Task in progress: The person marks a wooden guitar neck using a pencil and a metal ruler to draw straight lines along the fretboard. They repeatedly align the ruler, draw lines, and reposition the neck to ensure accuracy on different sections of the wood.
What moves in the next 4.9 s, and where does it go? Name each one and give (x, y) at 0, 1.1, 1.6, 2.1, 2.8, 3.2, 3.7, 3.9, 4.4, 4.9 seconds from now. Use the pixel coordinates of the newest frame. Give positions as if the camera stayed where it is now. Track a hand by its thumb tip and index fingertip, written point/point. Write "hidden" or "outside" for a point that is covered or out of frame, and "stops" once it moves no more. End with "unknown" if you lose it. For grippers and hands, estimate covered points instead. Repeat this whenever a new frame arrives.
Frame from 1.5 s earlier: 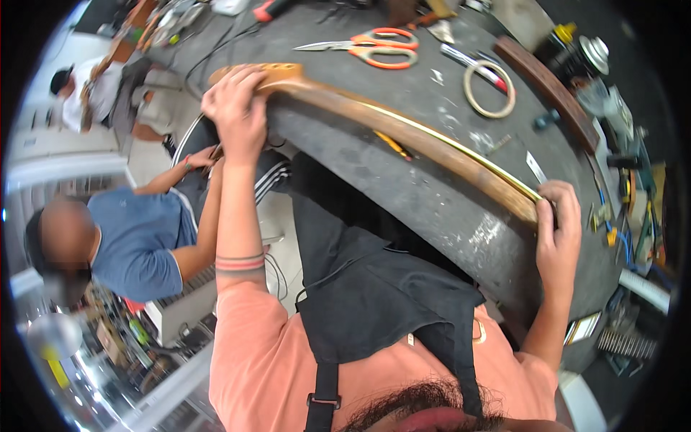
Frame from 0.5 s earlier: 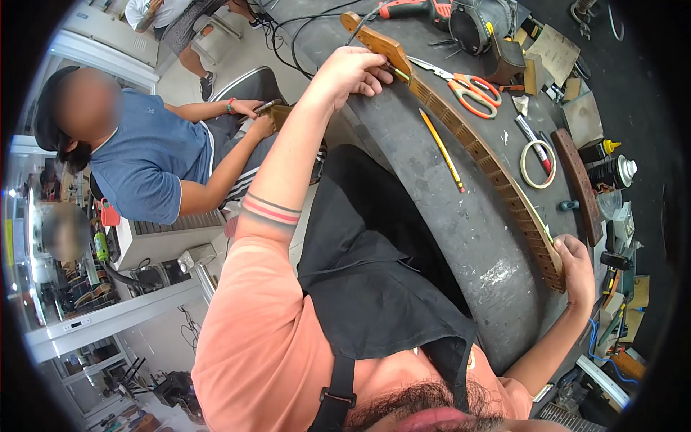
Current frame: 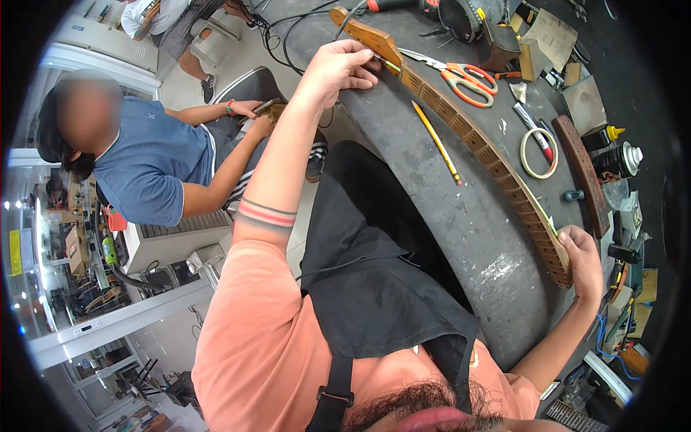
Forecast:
wooden guitar neck: (480, 148) (477, 173) (467, 162) stops
long green truss rod: (529, 194) (502, 187) (488, 188) (490, 192) stops
left hand: (371, 48)/(375, 56) (357, 65)/(366, 68) (356, 68)/(370, 62) (358, 68)/(369, 53) (360, 69)/(371, 56) (360, 69)/(371, 53) (368, 71)/(374, 57) stops
right hand: (561, 232)/(559, 246) (552, 262)/(553, 261) (545, 277)/(551, 279) (543, 282)/(549, 282) (544, 281)/(550, 279) (547, 279)/(553, 280) (547, 276)/(552, 276) stops

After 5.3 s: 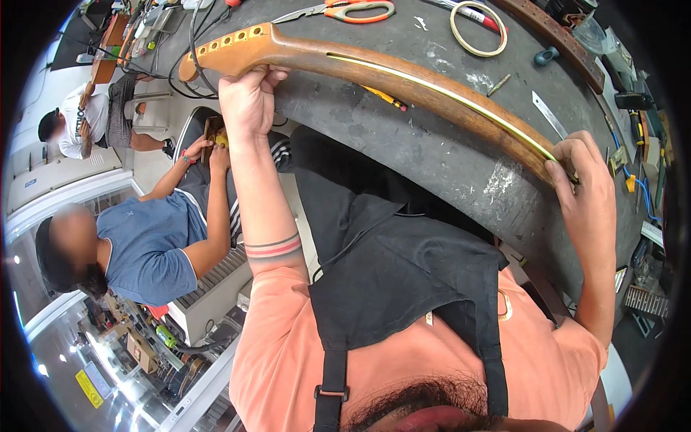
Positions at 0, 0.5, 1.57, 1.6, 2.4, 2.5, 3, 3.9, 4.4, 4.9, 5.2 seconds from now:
wooden guitar neck: (402, 82) (402, 80) (400, 82) (400, 82) (389, 73) (390, 73) (417, 94) (424, 103) (431, 108) (413, 87) (413, 85)
long green truss rod: (453, 95) (453, 95) (452, 95) (452, 95) (453, 83) (455, 83) (453, 101) (498, 121) (485, 115) (450, 98) (450, 95)
left hand: (265, 61)/(261, 44) (265, 60)/(265, 45) (266, 63)/(267, 47) (266, 62)/(267, 47) (283, 58)/(287, 41) (284, 58)/(287, 41) (255, 69)/(253, 55) (230, 68)/(231, 55) (237, 72)/(236, 59) (257, 62)/(256, 46) (257, 62)/(256, 46)
right hand: (557, 164)/(564, 159) (557, 161)/(564, 158) (553, 159)/(556, 154) (553, 158)/(557, 154) (554, 152)/(559, 148) (553, 152)/(557, 147) (539, 154)/(546, 146) (521, 150)/(536, 150) (528, 152)/(537, 155) (536, 152)/(544, 145) (535, 148)/(546, 144)

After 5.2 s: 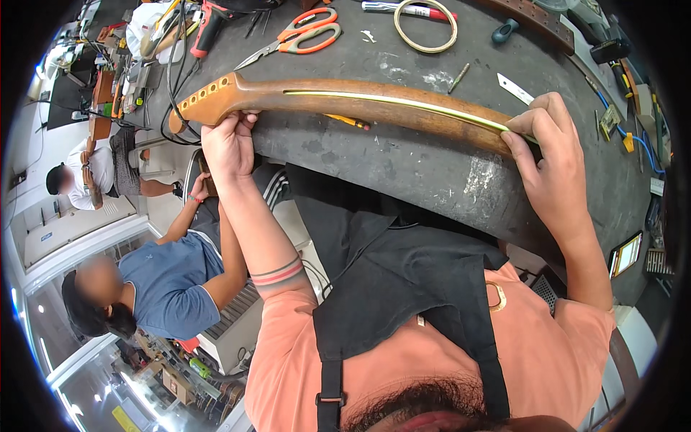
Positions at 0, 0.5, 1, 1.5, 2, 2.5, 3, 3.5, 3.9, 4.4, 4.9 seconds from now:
wooden guitar neck: (373, 102) (371, 102) (371, 102) (369, 102) (391, 105) (402, 109) (402, 109) (398, 108) (413, 109) stops
long green truss rod: (410, 103) (411, 103) (410, 103) (409, 104) (422, 106) (422, 108) (421, 109) (418, 107) (456, 113) (471, 115) (470, 115)
left hand: (233, 108)/(229, 93) (231, 107)/(230, 92) (230, 107)/(229, 93) (234, 107)/(228, 91) (229, 109)/(224, 94) (215, 108)/(214, 94) stops
right hand: (511, 134)/(520, 127) (511, 130)/(516, 124) (508, 133)/(511, 125) (505, 133)/(507, 121) (505, 135)/(510, 123) (649, 252)/(659, 235) (646, 243)/(655, 228) (635, 203)/(642, 190) (482, 136)/(488, 133) (501, 133)/(504, 128) (497, 134)/(500, 124)

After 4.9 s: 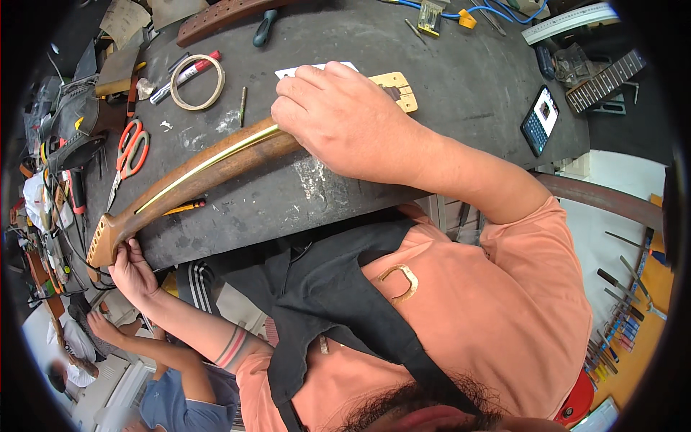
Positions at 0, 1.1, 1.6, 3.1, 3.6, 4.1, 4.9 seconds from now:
wooden guitar neck: (248, 147) (244, 151) (225, 147) (196, 138) (199, 129) (168, 17) hidden
long green truss rod: (262, 134) (260, 136) (308, 84) (248, 98) (267, 15) hidden (213, 86)
left hand: (116, 242)/(111, 232) (119, 242)/(114, 231) (121, 231)/(121, 215) (69, 212)/(67, 196) (184, 153)/(169, 149) (102, 162)/(89, 143) unknown
right hand: (299, 128)/(295, 117) (304, 122)/(300, 111) (426, 57)/(425, 53) (364, 85)/(362, 61) (394, 48)/(403, 37) (525, 1)/outside (323, 89)/(301, 88)

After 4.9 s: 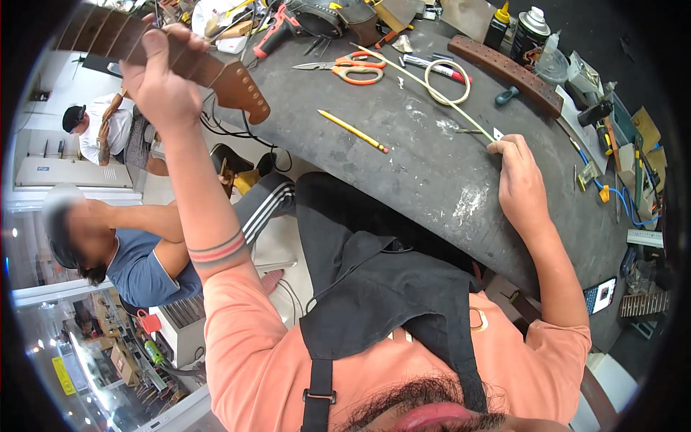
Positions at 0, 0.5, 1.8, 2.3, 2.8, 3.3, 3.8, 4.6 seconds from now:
wooden guitar neck: (124, 38) (130, 70) (201, 2) (486, 229) (422, 219) (406, 201) (407, 182) (389, 173)
long green truss rod: (432, 89) (435, 93) (441, 126) stops
small metal drill bit: (469, 131) (469, 131) (469, 131) (459, 166) (449, 199) (433, 134) (406, 95) (412, 97)
left hand: (150, 33)/(154, 20) (128, 74)/(146, 42) (213, 67)/(220, 37) (381, 198)/(410, 170) (385, 201)/(403, 190) (374, 196)/(393, 170) (343, 154)/(363, 130) (372, 174)/(376, 132)
right hand: (508, 163)/(499, 151) (503, 146)/(502, 143) (460, 101)/(466, 97) (447, 281)/(438, 272) (465, 205)/(471, 198) (446, 138)/(454, 136) (420, 95)/(424, 93) (415, 83)/(408, 73)

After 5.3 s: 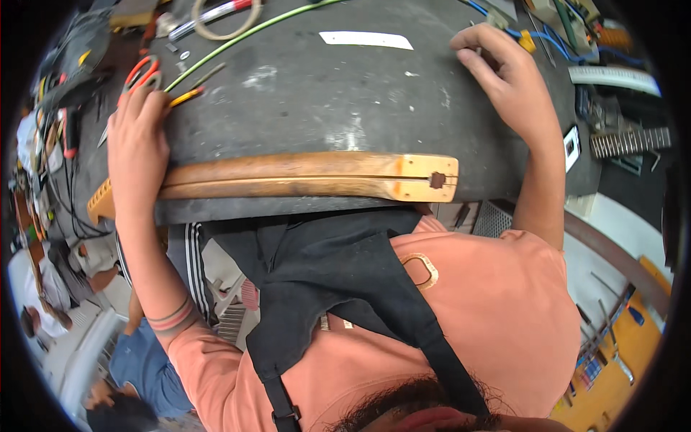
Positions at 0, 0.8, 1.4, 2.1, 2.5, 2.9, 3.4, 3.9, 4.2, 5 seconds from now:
yellow pencil: (181, 99) (167, 87) (230, 170) (401, 214) (417, 204) (421, 200) (423, 199) (426, 196) (425, 196) (432, 191)
short metal ruler: (366, 40) (366, 40) (358, 38) (457, 173) (434, 185) (435, 184) (433, 211) stops
left hand: (157, 112)/(159, 101) (133, 85)/(203, 50) (233, 149)/(242, 107) (391, 183)/(406, 179) (425, 192)/(438, 181) (425, 185)/(442, 179) (420, 187)/(442, 179) stops
right hand: (463, 56)/(457, 47) (451, 179)/(452, 150) (392, 40)/(394, 29) (473, 179)/(463, 185) (443, 191)/(435, 201) (445, 197)/(462, 163) (436, 207)/(442, 145) (436, 209)/(441, 150) (435, 209)/(439, 152) (438, 200)/(443, 150)

